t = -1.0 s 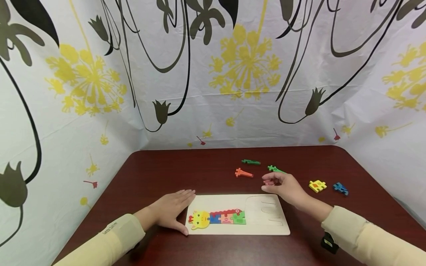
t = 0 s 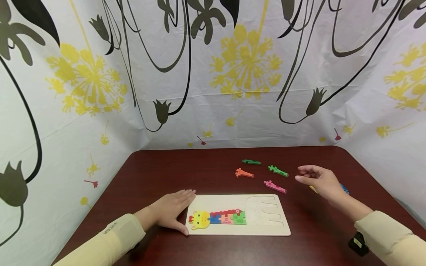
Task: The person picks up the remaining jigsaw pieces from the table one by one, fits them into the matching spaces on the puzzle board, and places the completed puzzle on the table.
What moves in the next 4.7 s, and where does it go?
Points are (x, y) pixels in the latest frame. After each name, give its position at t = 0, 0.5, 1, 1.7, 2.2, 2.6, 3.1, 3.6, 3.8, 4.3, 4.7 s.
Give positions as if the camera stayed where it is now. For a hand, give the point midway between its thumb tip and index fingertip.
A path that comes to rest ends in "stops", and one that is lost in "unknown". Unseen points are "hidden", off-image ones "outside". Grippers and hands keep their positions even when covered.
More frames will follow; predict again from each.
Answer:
right hand: (301, 173) (318, 172) (324, 176) (323, 183) (321, 186) (321, 187) (321, 188) (320, 187) (320, 187) (318, 184) (316, 183)

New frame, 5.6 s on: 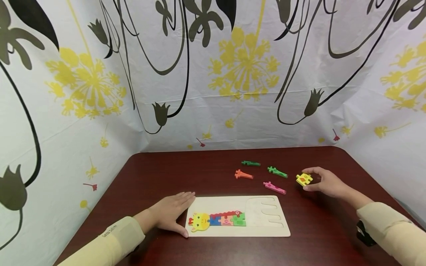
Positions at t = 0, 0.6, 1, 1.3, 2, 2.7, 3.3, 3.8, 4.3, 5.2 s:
yellow puzzle piece: (304, 180) (298, 181) (292, 184) (288, 186) (276, 191) (267, 196) (262, 201) (259, 205) (254, 210) (250, 215)
right hand: (306, 180) (300, 181) (294, 184) (291, 186) (279, 192) (270, 198) (266, 204) (262, 207) (256, 212) (253, 218)

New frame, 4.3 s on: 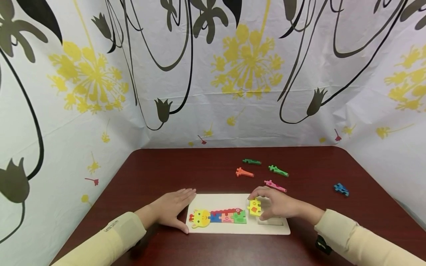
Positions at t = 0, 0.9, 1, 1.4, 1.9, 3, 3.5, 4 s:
yellow puzzle piece: (255, 208) (251, 213) stops
right hand: (257, 210) (254, 216) (253, 216) (253, 218) (253, 218) (252, 218) (251, 216) (253, 208)

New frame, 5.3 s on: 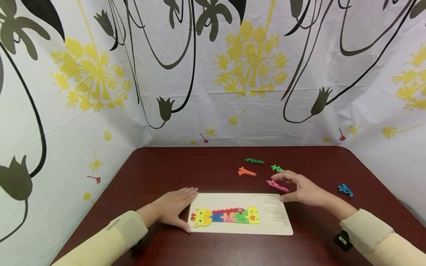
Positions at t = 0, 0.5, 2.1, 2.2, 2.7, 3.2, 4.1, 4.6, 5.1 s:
right hand: (279, 189) (294, 181) (343, 180) (345, 181) (351, 185) (351, 188) stops

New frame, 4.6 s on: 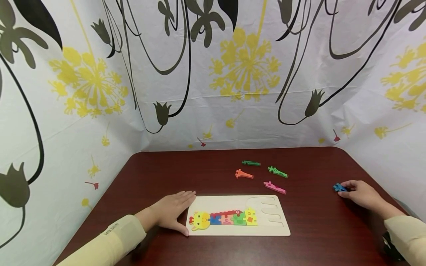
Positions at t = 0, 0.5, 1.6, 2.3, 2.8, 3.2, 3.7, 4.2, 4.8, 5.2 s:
blue puzzle piece: (341, 188) (340, 188) (336, 182) (323, 178) (311, 176) (300, 178) (291, 180) (279, 182) (268, 187) (262, 191)
right hand: (345, 189) (346, 189) (341, 183) (326, 179) (314, 177) (304, 178) (295, 180) (283, 182) (271, 187) (265, 191)

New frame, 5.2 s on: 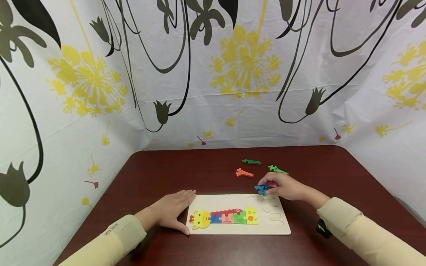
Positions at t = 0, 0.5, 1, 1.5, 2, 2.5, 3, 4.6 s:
blue puzzle piece: (262, 190) (257, 193) (253, 195) (254, 198) (253, 200) stops
right hand: (265, 190) (260, 194) (257, 196) (257, 198) (256, 201) stops

